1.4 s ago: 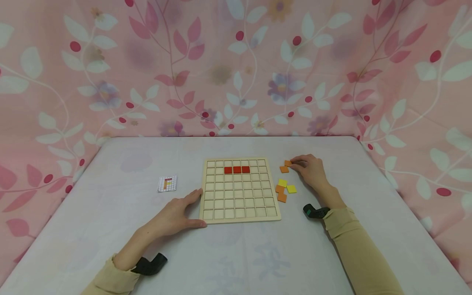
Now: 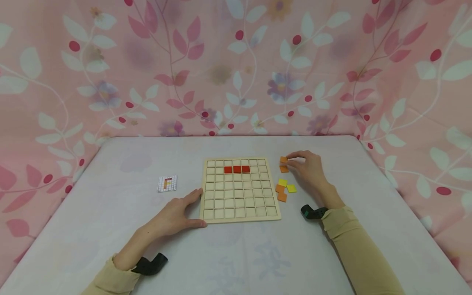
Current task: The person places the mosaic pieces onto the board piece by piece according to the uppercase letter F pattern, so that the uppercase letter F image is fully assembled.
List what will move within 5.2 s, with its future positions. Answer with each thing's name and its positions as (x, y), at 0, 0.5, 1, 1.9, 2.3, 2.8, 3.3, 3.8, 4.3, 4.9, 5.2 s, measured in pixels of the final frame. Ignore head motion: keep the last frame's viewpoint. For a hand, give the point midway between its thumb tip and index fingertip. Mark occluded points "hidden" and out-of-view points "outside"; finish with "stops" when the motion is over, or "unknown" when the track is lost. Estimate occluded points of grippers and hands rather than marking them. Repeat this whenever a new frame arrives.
orange square mosaic tile: (283, 159) (270, 162) (242, 162) (228, 174) stops
right hand: (287, 160) (272, 162) (244, 163) (229, 174) (229, 177) (229, 177) (229, 177) (229, 177) (229, 177) (235, 169) (254, 165)

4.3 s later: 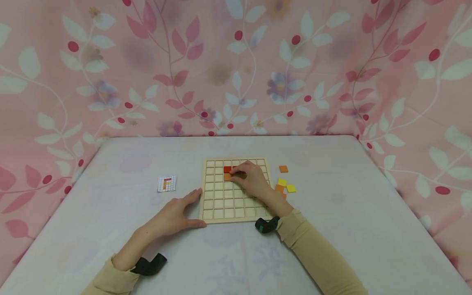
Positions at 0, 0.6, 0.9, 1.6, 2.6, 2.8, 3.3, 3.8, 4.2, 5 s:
orange square mosaic tile: (283, 169) (283, 169) (283, 169) (283, 169) (283, 168) (283, 168) (284, 168) (282, 165) (271, 165) (242, 166)
right hand: (228, 177) (234, 169) (253, 165) (283, 163) (285, 168) (285, 168) (285, 168) (284, 165) (273, 165) (244, 167)

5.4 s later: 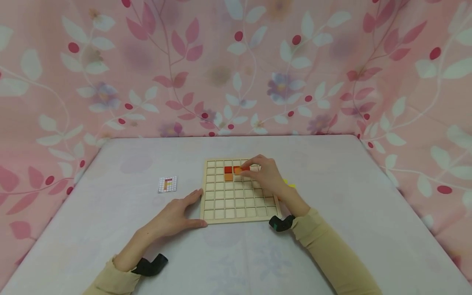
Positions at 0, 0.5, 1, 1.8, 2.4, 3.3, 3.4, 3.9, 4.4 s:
orange square mosaic tile: (238, 170) (231, 180) (230, 185) stops
right hand: (239, 172) (232, 180) (230, 185) (230, 185) (230, 185) (231, 184) (234, 181) (277, 176) (283, 186)

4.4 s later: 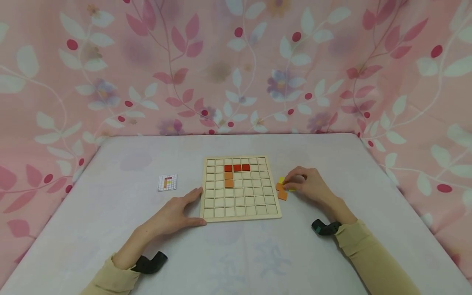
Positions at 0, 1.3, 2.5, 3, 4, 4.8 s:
orange square mosaic tile: (280, 187) (279, 184) (273, 180) (257, 181) (232, 188) (229, 192)
right hand: (283, 185) (282, 185) (276, 181) (258, 182) (232, 188) (230, 193)

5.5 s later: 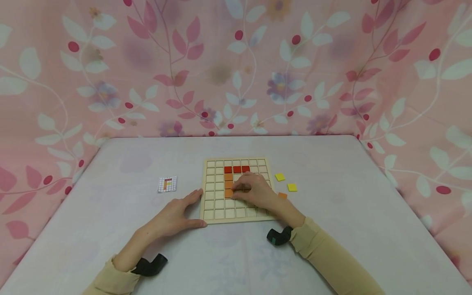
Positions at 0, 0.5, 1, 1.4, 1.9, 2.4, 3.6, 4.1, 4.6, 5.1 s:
right hand: (230, 195) (230, 194) (230, 194) (243, 185) (270, 183) (280, 187) stops

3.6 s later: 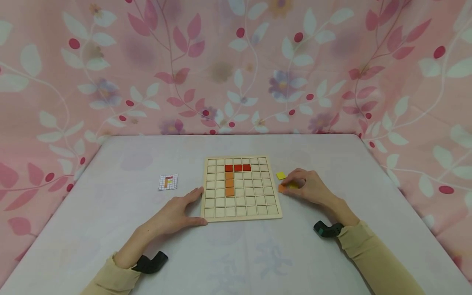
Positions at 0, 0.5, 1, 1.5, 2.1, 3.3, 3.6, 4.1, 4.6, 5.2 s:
orange square mosaic tile: (282, 188) (282, 187) (282, 186) (282, 187) (266, 185) (232, 198) (230, 200) stops
right hand: (282, 190) (283, 188) (283, 187) (283, 187) (267, 185) (231, 199) (230, 201) stops

